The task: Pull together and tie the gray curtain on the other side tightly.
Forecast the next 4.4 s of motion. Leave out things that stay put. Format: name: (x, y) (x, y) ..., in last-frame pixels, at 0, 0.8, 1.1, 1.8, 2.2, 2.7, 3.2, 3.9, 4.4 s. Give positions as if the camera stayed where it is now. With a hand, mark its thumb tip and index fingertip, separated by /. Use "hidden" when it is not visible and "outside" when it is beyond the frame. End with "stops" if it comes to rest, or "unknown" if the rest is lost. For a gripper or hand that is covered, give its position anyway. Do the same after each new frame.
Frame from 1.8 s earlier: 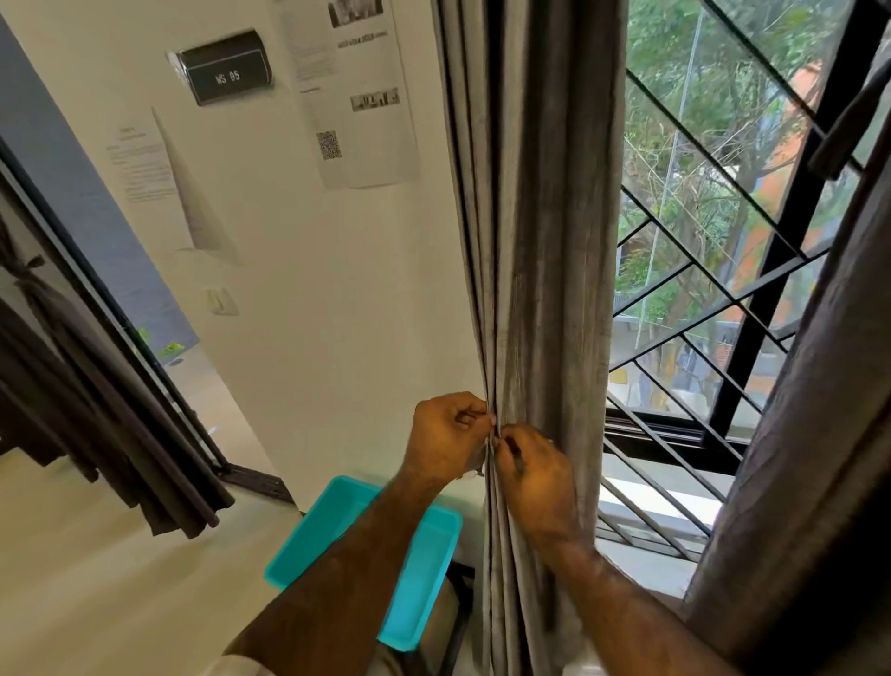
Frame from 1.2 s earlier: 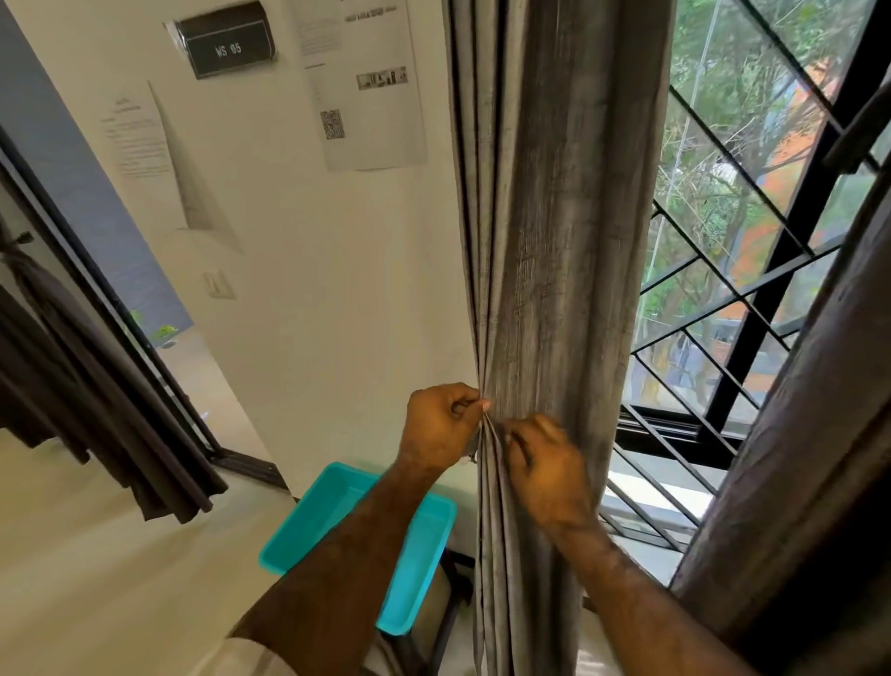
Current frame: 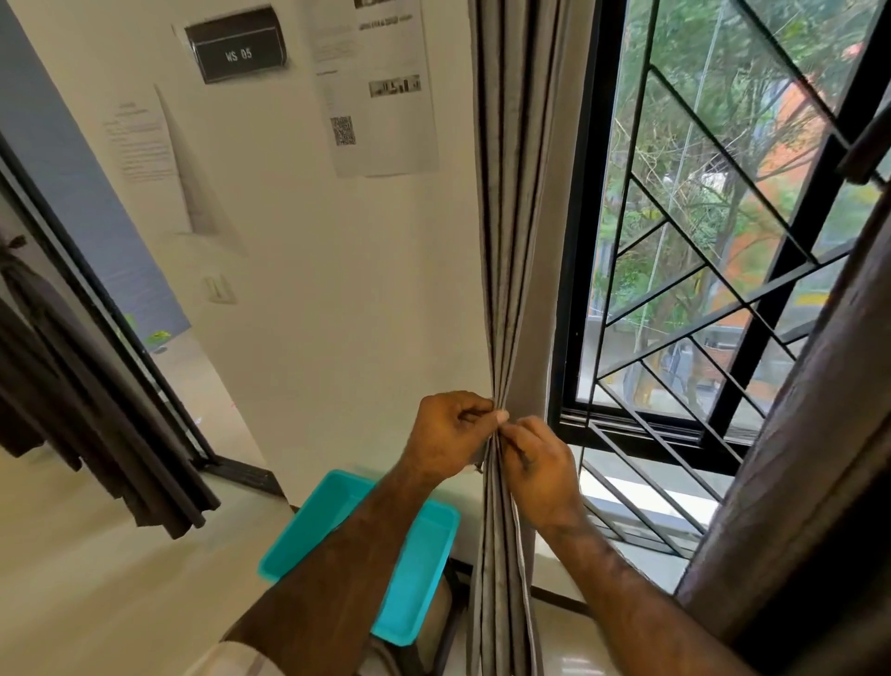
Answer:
left hand: (501, 415)/(496, 413) (449, 397)/(442, 398) (456, 400)/(455, 389) (466, 410)/(468, 400) (479, 405)/(472, 406) (483, 410)/(477, 416) (507, 412)/(499, 418) (497, 410)/(479, 424) (511, 406)/(499, 415)
right hand: (503, 441)/(494, 430) (532, 404)/(534, 398) (539, 417)/(539, 416) (458, 444)/(471, 428) (518, 441)/(513, 413) (510, 421)/(514, 420) (514, 439)/(514, 411) (529, 403)/(533, 392) (518, 440)/(519, 411)

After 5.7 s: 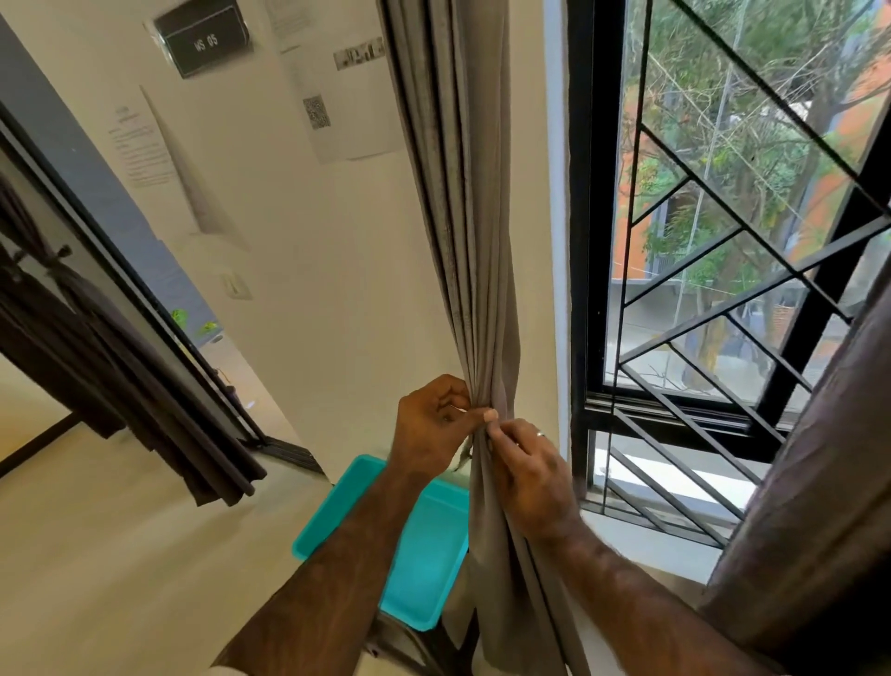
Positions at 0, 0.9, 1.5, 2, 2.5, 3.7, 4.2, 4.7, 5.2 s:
gray curtain: (486, 321) (471, 338) (466, 335) (484, 338) (469, 329) (476, 327) (475, 332) (494, 321) (472, 308)
gray fabric tieback: hidden hidden hidden (485, 471) (469, 458) (439, 448) (456, 467) (489, 471) (517, 433)
left hand: (491, 408)/(469, 410) (471, 401)/(454, 409) (475, 413)/(460, 414) (478, 429)/(471, 416) (482, 397)/(473, 382) (473, 383)/(442, 366) (469, 401)/(462, 404) (473, 445)/(498, 416) (494, 384)/(493, 371)
right hand: (485, 450)/(486, 419) (482, 446)/(486, 427) (479, 473)/(471, 437) (490, 442)/(486, 438) (493, 439)/(476, 431) (496, 408)/(499, 408) (477, 422)/(480, 410) (498, 417)/(507, 413) (524, 422)/(517, 409)

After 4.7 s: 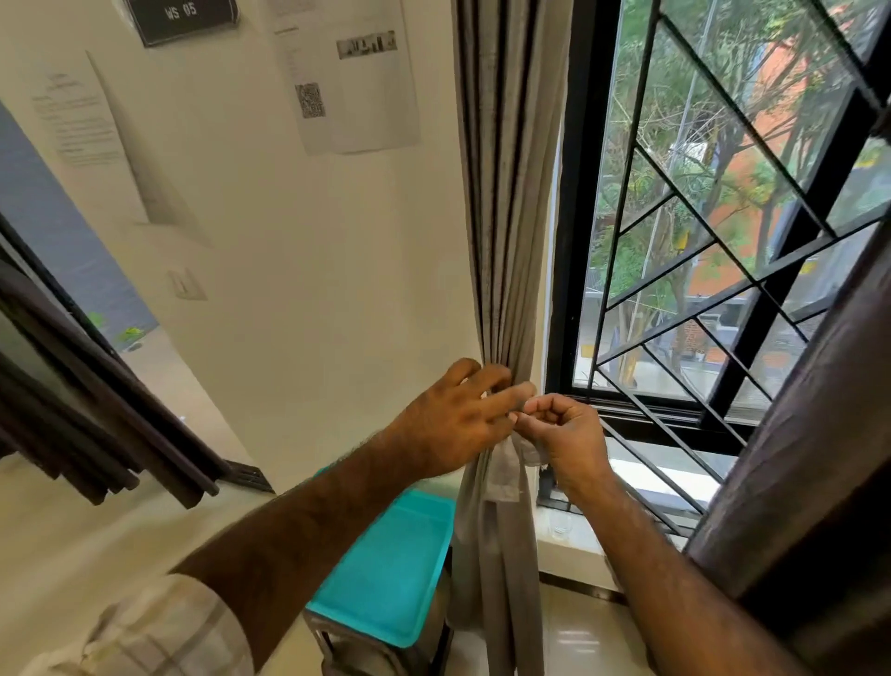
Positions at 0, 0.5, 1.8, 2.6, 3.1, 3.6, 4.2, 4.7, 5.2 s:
gray curtain: (507, 321) (495, 305) (517, 292) (521, 290) (529, 299) (526, 294) (515, 291) (536, 278) (500, 297)
gray fabric tieback: (507, 470) (534, 431) (548, 377) (542, 377) (544, 380) (544, 377) (530, 375) (526, 379) (514, 374)
left hand: (487, 445)/(513, 414) (514, 382)/(512, 369) (542, 348)/(531, 353) (528, 356)/(532, 357) (529, 398)/(547, 353) (530, 386)/(534, 361) (523, 370)/(518, 357) (520, 402)/(519, 386) (513, 382)/(504, 384)
right hand: (515, 415)/(519, 412) (536, 419)/(527, 408) (545, 420)/(542, 410) (558, 374)/(558, 374) (551, 378)/(555, 374) (547, 397)/(553, 363) (546, 377)/(544, 360) (540, 382)/(529, 364) (528, 379)/(521, 383)

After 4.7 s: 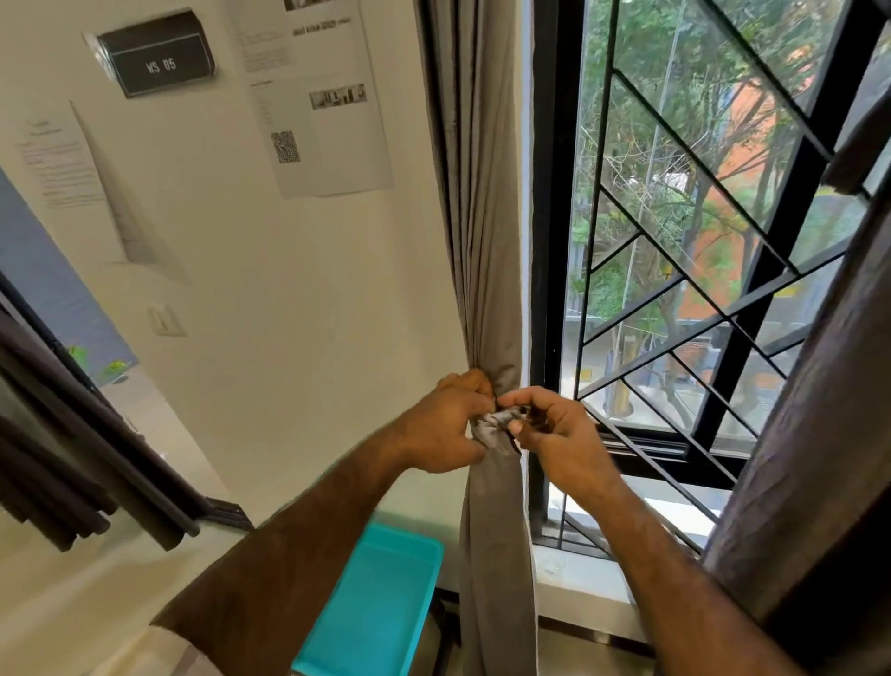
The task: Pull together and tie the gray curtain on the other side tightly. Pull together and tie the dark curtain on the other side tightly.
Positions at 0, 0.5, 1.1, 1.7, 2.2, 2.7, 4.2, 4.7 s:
gray curtain: (493, 328) (457, 348) stops
gray fabric tieback: (497, 422) (485, 417) (477, 420) (469, 423) (479, 417) (477, 419) hidden hidden
left hand: (492, 447)/(491, 430) (484, 425)/(475, 427) (466, 431)/(469, 432) (472, 436)/(467, 434) (476, 434)/(482, 422) (468, 413)/(484, 424) (591, 368)/(561, 385) outside/(886, 154)
right hand: (511, 425)/(499, 407) (499, 421)/(492, 426) (503, 413)/(502, 397) (478, 398)/(477, 394) (491, 427)/(498, 402) (494, 402)/(477, 389) (678, 396)/(702, 382) outside

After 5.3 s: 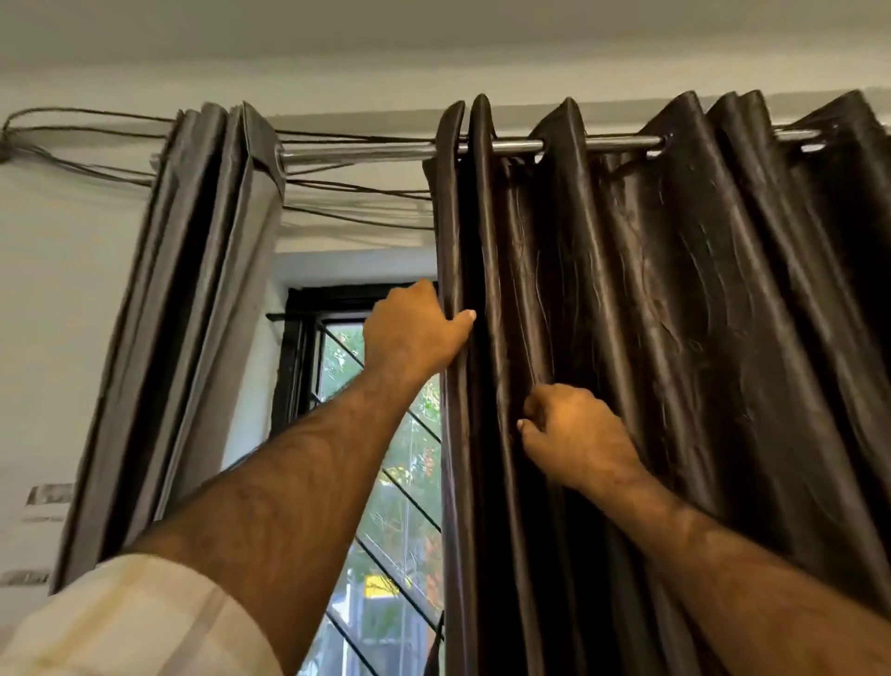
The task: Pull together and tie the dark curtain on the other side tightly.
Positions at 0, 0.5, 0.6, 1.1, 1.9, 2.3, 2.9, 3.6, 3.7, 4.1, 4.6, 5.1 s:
dark brown curtain: (571, 376) (512, 367) (508, 365) (528, 356) (539, 341) (502, 337) (505, 316) (496, 314) (496, 316) (494, 321) (498, 344) (505, 375)
left hand: (476, 307)/(433, 306) (401, 306)/(385, 304) (401, 297)/(391, 299) (440, 268)/(438, 262) (469, 235)/(475, 241) (478, 207)/(492, 229) (472, 135)/(511, 180) (444, 138)/(480, 180) (412, 144)/(448, 179) (431, 165)/(474, 205) (448, 226)/(495, 267) (454, 287)/(507, 328)
right hand: (519, 417)/(527, 417) (477, 314)/(509, 291) (484, 319)/(487, 301) (548, 247)/(591, 214) (607, 238)/(618, 225) (549, 213)/(537, 237) (543, 142)/(499, 177) (562, 143)/(513, 171) (588, 147)/(546, 170) (554, 174)/(517, 213) (560, 230)/(529, 266) (569, 288)/(532, 318)

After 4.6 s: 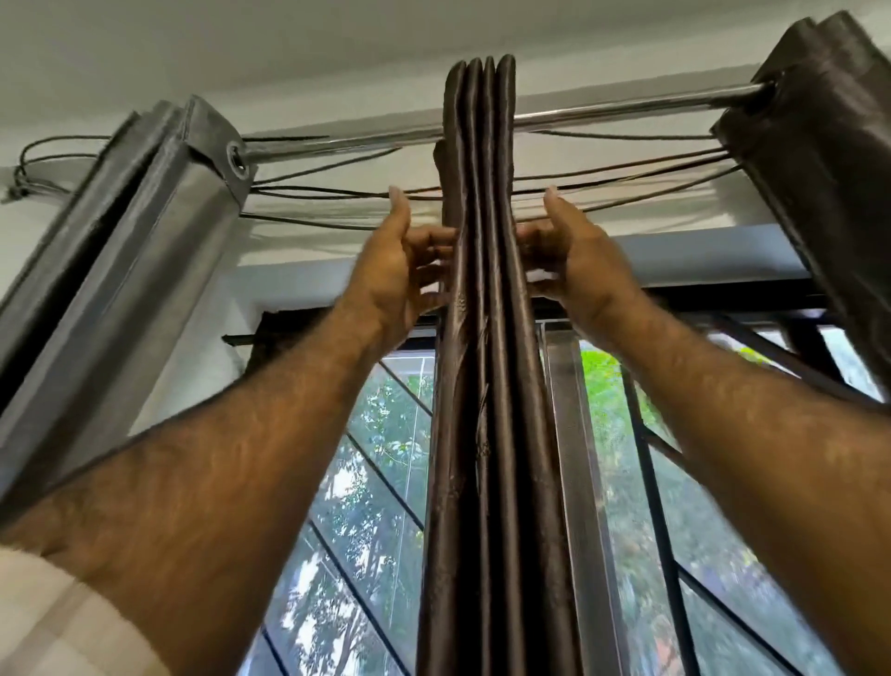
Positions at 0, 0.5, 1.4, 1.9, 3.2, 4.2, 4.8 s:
dark brown curtain: (490, 369) (496, 411) (527, 661) outside outside outside outside
left hand: (398, 197)/(466, 251) (388, 268)/(467, 328) (369, 610)/outside outside outside outside outside
right hand: (553, 190)/(511, 246) (563, 265)/(507, 313) (537, 645)/outside outside outside unknown

